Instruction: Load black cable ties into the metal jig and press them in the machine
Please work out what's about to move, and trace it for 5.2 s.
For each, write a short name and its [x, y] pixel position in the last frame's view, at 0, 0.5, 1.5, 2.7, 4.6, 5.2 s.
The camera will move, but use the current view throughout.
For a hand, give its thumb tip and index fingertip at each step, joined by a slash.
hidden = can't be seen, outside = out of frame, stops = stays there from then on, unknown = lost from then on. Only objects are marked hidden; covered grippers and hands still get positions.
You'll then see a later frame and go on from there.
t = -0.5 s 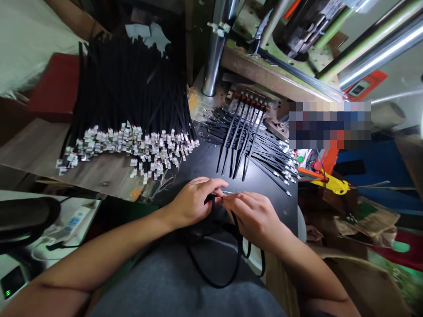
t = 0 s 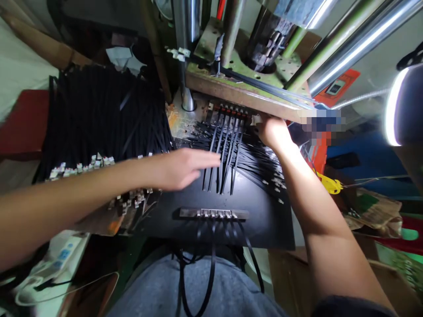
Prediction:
slotted metal jig bar: [233, 114] [240, 121] [249, 187] [249, 187] [245, 187] [208, 222]
bunch of black cable ties: [213, 251] [213, 251] [213, 251] [224, 153] [224, 162] [224, 162]
left hand: [198, 171]/[221, 166] [216, 117]/[220, 112] [223, 148]/[227, 135] [226, 115]/[232, 108] [149, 243]/[146, 253] [158, 163]/[175, 159]
right hand: [258, 124]/[254, 116] [262, 138]/[254, 134] [276, 166]/[268, 147] [246, 121]/[240, 110] [251, 194]/[253, 187] [180, 155]/[186, 159]

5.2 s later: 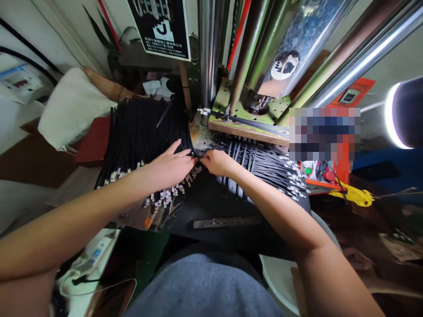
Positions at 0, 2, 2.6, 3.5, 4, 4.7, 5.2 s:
slotted metal jig bar: [227, 222] [231, 220] [234, 218] [235, 223] [230, 219] [231, 218] [234, 216]
bunch of black cable ties: [197, 154] [231, 243] [239, 246] [235, 250] [231, 247] [230, 247] [234, 243]
left hand: [184, 167]/[196, 164] [202, 221]/[210, 215] [224, 227]/[228, 232] [231, 223]/[245, 221] [198, 216]/[213, 211] [212, 228]/[216, 230] [212, 222]/[221, 221]
right hand: [201, 161]/[205, 165] [260, 241]/[254, 239] [247, 230]/[241, 229] [245, 237]/[235, 230] [253, 230]/[245, 226] [261, 224]/[248, 213] [259, 224]/[250, 227]

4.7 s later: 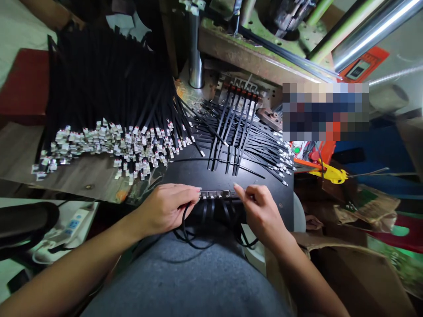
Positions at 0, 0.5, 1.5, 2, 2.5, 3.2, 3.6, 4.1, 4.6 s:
slotted metal jig bar: [242, 93] [242, 93] [247, 91] [249, 89] [253, 87] [264, 166] [274, 163] stops
slotted metal jig bar: [215, 194] [219, 192] [212, 193] [212, 193] [212, 193] [215, 192] [216, 192] [241, 96] [242, 95]
bunch of black cable ties: [233, 134] [233, 134] [233, 134] [231, 133] [228, 137] [258, 188] hidden hidden hidden
bunch of black cable ties: [213, 220] [217, 217] [218, 217] [218, 217] [218, 217] [218, 217] [219, 216] [233, 141] [226, 140]
left hand: [195, 203]/[199, 205] [196, 197]/[205, 197] [195, 132]/[194, 129] [211, 108]/[217, 98] [225, 89]/[228, 86] [264, 180]/[248, 191] [188, 189]/[188, 183] unknown
right hand: [246, 200]/[235, 189] [244, 200]/[234, 202] unknown

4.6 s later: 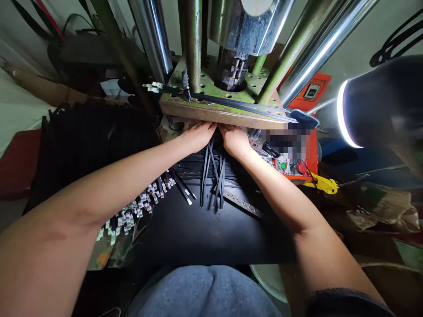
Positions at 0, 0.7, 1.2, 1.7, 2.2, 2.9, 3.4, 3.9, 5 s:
slotted metal jig bar: [241, 203] [241, 203] [241, 203] [241, 203] [228, 228] [207, 238] [207, 238] [207, 236] [222, 227]
bunch of black cable ties: hidden hidden hidden hidden hidden [134, 228] hidden hidden [216, 271]
left hand: [209, 132]/[216, 124] [143, 288]/[158, 284] unknown
right hand: [224, 135]/[219, 125] [262, 286]/[254, 297] unknown

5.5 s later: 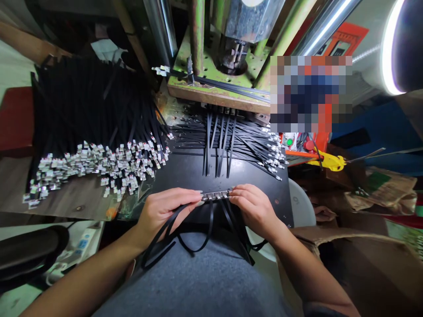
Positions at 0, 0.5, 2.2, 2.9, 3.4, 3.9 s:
bunch of black cable ties: [219, 144] [219, 144] [219, 144] [220, 163] [220, 177] [237, 185]
bunch of black cable ties: [208, 225] [211, 226] [200, 215] [202, 223] stops
left hand: [196, 205]/[205, 199] [198, 213]/[211, 208] [182, 201]/[194, 194] unknown
right hand: [237, 201]/[227, 204] [237, 199]/[229, 190] [229, 89]/[221, 94] unknown

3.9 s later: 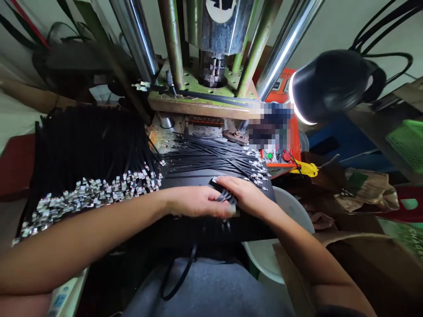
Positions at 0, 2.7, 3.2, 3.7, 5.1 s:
slotted metal jig bar: [221, 187] [241, 190] [241, 190] [230, 198] [209, 218]

